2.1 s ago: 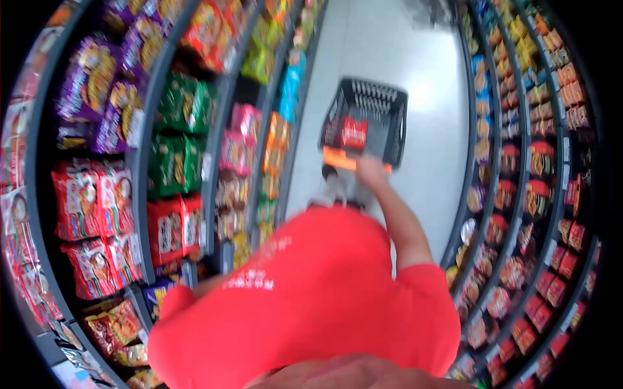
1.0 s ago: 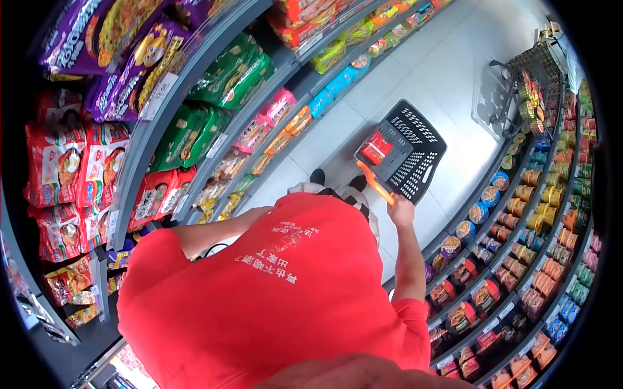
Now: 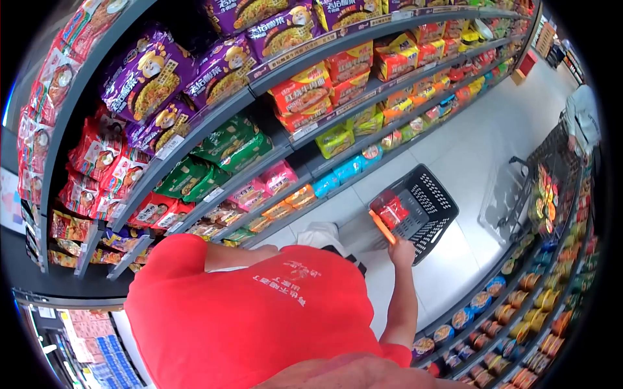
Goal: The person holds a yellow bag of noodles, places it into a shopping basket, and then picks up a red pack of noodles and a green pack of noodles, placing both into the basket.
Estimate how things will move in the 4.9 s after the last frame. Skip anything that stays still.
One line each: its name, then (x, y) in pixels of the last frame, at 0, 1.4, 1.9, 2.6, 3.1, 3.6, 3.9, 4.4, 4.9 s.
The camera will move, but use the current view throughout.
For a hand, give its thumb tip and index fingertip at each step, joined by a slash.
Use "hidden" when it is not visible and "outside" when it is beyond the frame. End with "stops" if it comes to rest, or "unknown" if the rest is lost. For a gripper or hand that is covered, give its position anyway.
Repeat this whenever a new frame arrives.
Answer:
black shopping basket with orange handle: (416, 212) (450, 149) (469, 128) (475, 103) (480, 96) (494, 94) (500, 93) (503, 84) (508, 82)
left hand: (285, 258)/(278, 260) (361, 158)/(356, 166) (408, 144)/(403, 150) (403, 120)/(399, 126) (410, 109)/(407, 116) (450, 100)/(446, 104) (453, 102)/(450, 106) (451, 104)/(448, 107) (472, 82)/(467, 85)
right hand: (392, 243)/(396, 241) (441, 178)/(444, 179) (467, 155)/(471, 156) (473, 119)/(476, 123) (477, 110)/(480, 113) (484, 101)/(487, 105) (489, 96)/(491, 100) (500, 92)/(501, 96) (508, 91)/(508, 94)

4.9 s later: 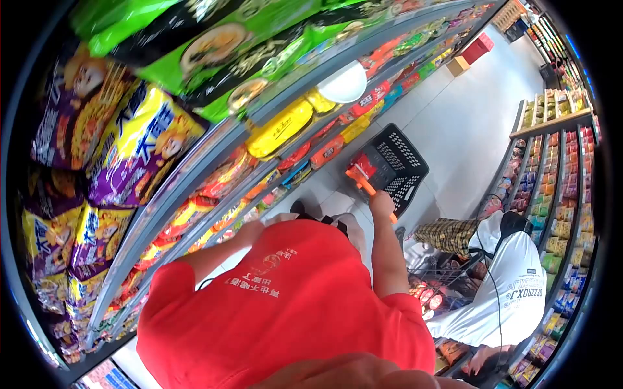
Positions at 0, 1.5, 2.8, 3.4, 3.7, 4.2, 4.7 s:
black shopping basket with orange handle: (388, 170) (444, 103) (481, 91) (489, 79) (493, 76) (504, 75) (506, 76)
left hand: (267, 234)/(261, 234) (367, 134)/(363, 139) (430, 92)/(425, 96) (426, 79)/(421, 82) (445, 72)/(441, 75) (451, 70)/(447, 73) (477, 70)/(475, 72)
right hand: (376, 196)/(376, 198) (437, 124)/(437, 127) (467, 93)/(464, 95) (481, 83)/(479, 85) (486, 81)/(485, 83) (498, 79)/(496, 80) (500, 77)/(501, 80)

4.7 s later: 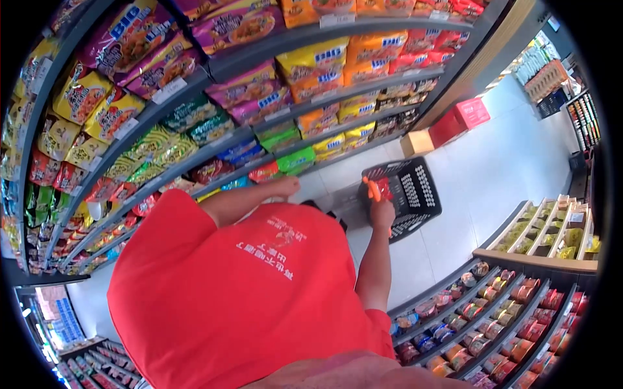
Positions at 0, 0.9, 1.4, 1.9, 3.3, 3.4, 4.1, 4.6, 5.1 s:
black shopping basket with orange handle: (402, 197) (409, 197) (414, 192) (419, 186) (458, 167) (461, 167) (451, 176) (449, 174) (442, 173)
red multipack of instant noodles: (381, 189) (381, 189) (381, 189) (381, 189) (381, 189) (381, 189) (381, 189) (427, 172) (424, 174)
left hand: (298, 187)/(294, 189) (306, 191)/(303, 194) (286, 184)/(283, 185) (339, 163)/(328, 167) (384, 133)/(378, 137) (388, 132)/(379, 135) (421, 151)/(417, 148) (425, 155)/(419, 152) (424, 156)/(419, 154)
right hand: (376, 200)/(379, 205) (382, 204)/(385, 206) (385, 198)/(390, 195) (391, 199)/(390, 198) (440, 177)/(438, 180) (442, 178)/(441, 181) (443, 171)/(440, 178) (432, 172)/(432, 176) (424, 170)/(425, 170)

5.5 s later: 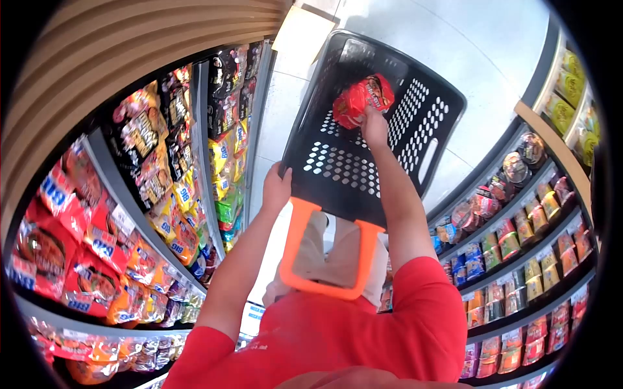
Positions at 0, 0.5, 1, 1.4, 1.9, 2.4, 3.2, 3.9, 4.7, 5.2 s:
black shopping basket with orange handle: (370, 131) (368, 175) stops
red multipack of instant noodles: (362, 100) (331, 182) (221, 374) outside outside outside outside outside hidden hidden
left hand: (289, 170)/(283, 164) (260, 271)/(247, 250) outside outside outside outside outside outside/(111, 388) outside outside
right hand: (366, 116)/(367, 115) (339, 245)/(338, 238) outside outside outside outside outside/(178, 388) outside unknown

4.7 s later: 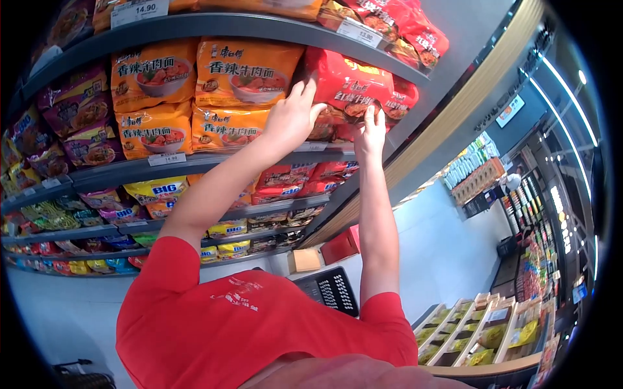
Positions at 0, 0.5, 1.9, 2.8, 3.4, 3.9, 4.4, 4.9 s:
red multipack of instant noodles: (350, 86) (333, 80) (322, 89) stops
left hand: (322, 107)/(311, 80) (311, 122)/(311, 111) (314, 143)/(324, 144) (202, 192)/(207, 168) (225, 266)/(259, 239) (245, 245)/(281, 217) (222, 232)/(249, 212) (205, 236)/(228, 219)
right hand: (373, 107)/(368, 101) (357, 96)/(362, 92) (394, 321)/(412, 347) (416, 318)/(423, 335) (444, 325)/(453, 310) (414, 307)/(420, 292) (401, 297)/(408, 283) (407, 304)/(415, 293)

